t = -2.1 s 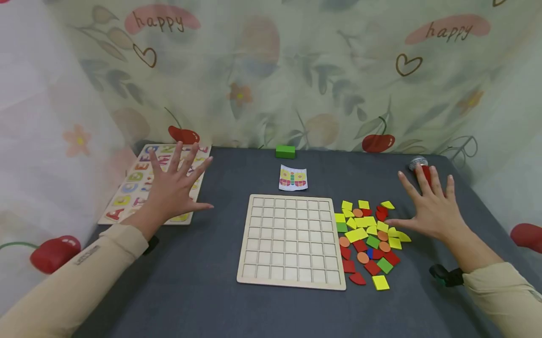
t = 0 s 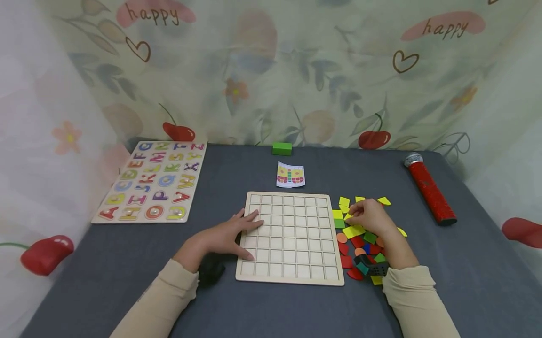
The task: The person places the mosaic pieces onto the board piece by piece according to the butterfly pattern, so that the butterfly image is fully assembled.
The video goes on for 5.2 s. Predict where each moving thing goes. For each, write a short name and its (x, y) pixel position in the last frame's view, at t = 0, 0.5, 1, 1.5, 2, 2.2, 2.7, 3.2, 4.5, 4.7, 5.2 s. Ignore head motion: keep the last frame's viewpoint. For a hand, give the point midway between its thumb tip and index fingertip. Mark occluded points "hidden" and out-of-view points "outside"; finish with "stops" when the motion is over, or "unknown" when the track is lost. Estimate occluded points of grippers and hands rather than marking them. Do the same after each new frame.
yellow quarter-circle tile: (348, 217) (349, 216) (340, 207) (288, 202) (254, 209) stops
yellow square tile: (337, 214) (337, 214) (337, 214) (337, 214) (337, 214) (337, 214) (337, 214) (337, 214) (339, 215) (338, 211) (296, 204)
right hand: (344, 216) (345, 217) (336, 204) (289, 199) (256, 201) (255, 204) (255, 205) (283, 197) (338, 212) (336, 207) (296, 200)

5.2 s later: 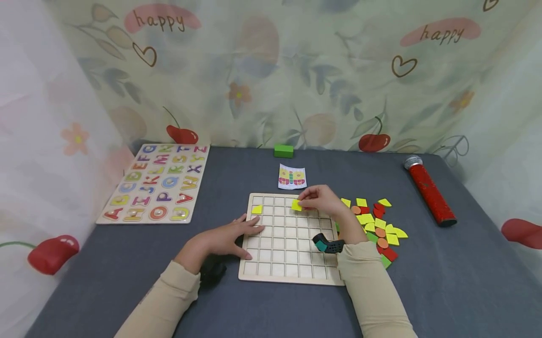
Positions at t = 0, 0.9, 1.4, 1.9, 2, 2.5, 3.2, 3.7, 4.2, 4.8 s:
yellow square tile: (297, 205) (268, 210) stops
yellow quarter-circle tile: (346, 210) (346, 210) (346, 210) (346, 210) (346, 210) (344, 211) (327, 205) (285, 207) (279, 209) (279, 210)
right hand: (298, 201) (268, 206) (297, 200) (336, 200) (341, 201) (342, 208) (324, 200) (284, 202) (278, 206) (296, 200)

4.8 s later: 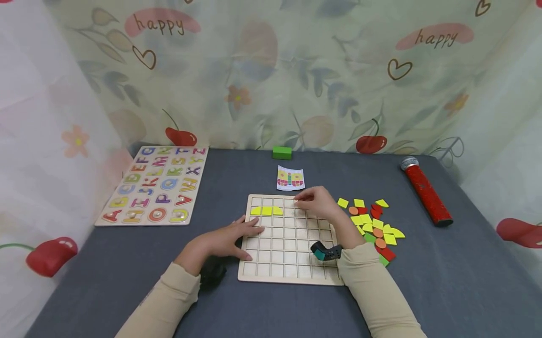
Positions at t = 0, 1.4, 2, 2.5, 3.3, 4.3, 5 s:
orange round tile: (353, 210) (354, 210) (349, 207) (301, 205) (289, 212) stops
right hand: (295, 201) (349, 208) (344, 203) (300, 201) (286, 208) (283, 207) (337, 210)

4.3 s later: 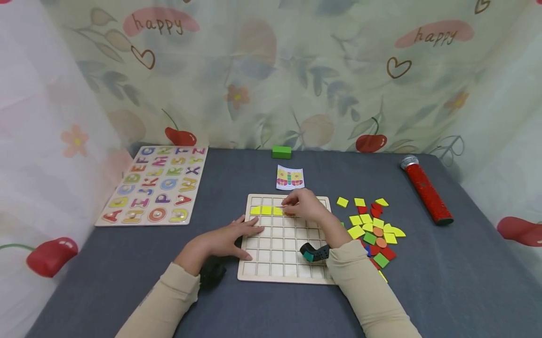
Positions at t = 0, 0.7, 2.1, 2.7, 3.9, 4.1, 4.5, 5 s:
yellow quarter-circle tile: (368, 227) (368, 227) (369, 226) (343, 215) (301, 212) stops
right hand: (282, 206) (337, 210) (365, 225) (341, 211) (300, 208) (309, 206) (336, 207) (359, 211)

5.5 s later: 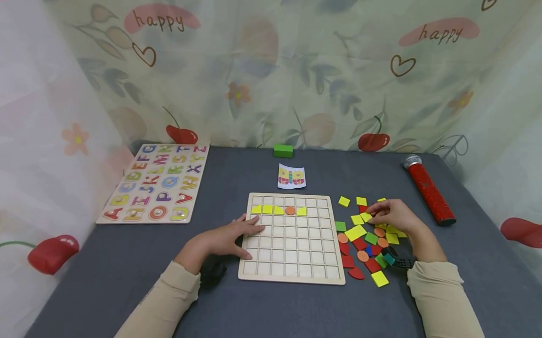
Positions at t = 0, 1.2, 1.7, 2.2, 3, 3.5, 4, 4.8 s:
yellow square tile: (366, 217) (352, 209) (327, 207) (313, 211) stops
yellow quarter-circle tile: (382, 200) (382, 200) (382, 200) (382, 200) (382, 200) (382, 200) (383, 201) (367, 201)
right hand: (364, 215) (350, 203) (325, 202) (312, 208) (344, 196) (377, 192) (380, 199) (361, 195)

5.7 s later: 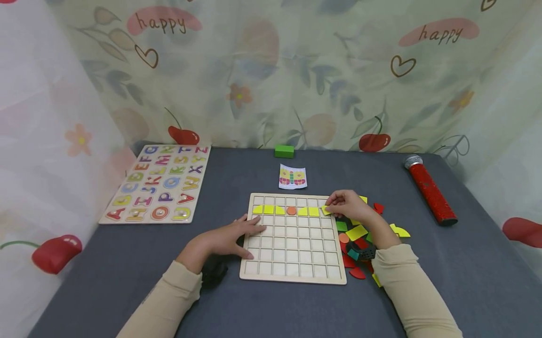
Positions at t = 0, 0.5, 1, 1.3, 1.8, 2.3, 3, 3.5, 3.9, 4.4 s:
yellow square tile: (364, 199) (364, 199) (364, 199) (364, 199) (364, 199) (362, 198) (335, 218) (327, 222) stops
right hand: (323, 206) (322, 210) (333, 205) (351, 194) (359, 198) (359, 195) (333, 213) (326, 219) (327, 220) (339, 233)

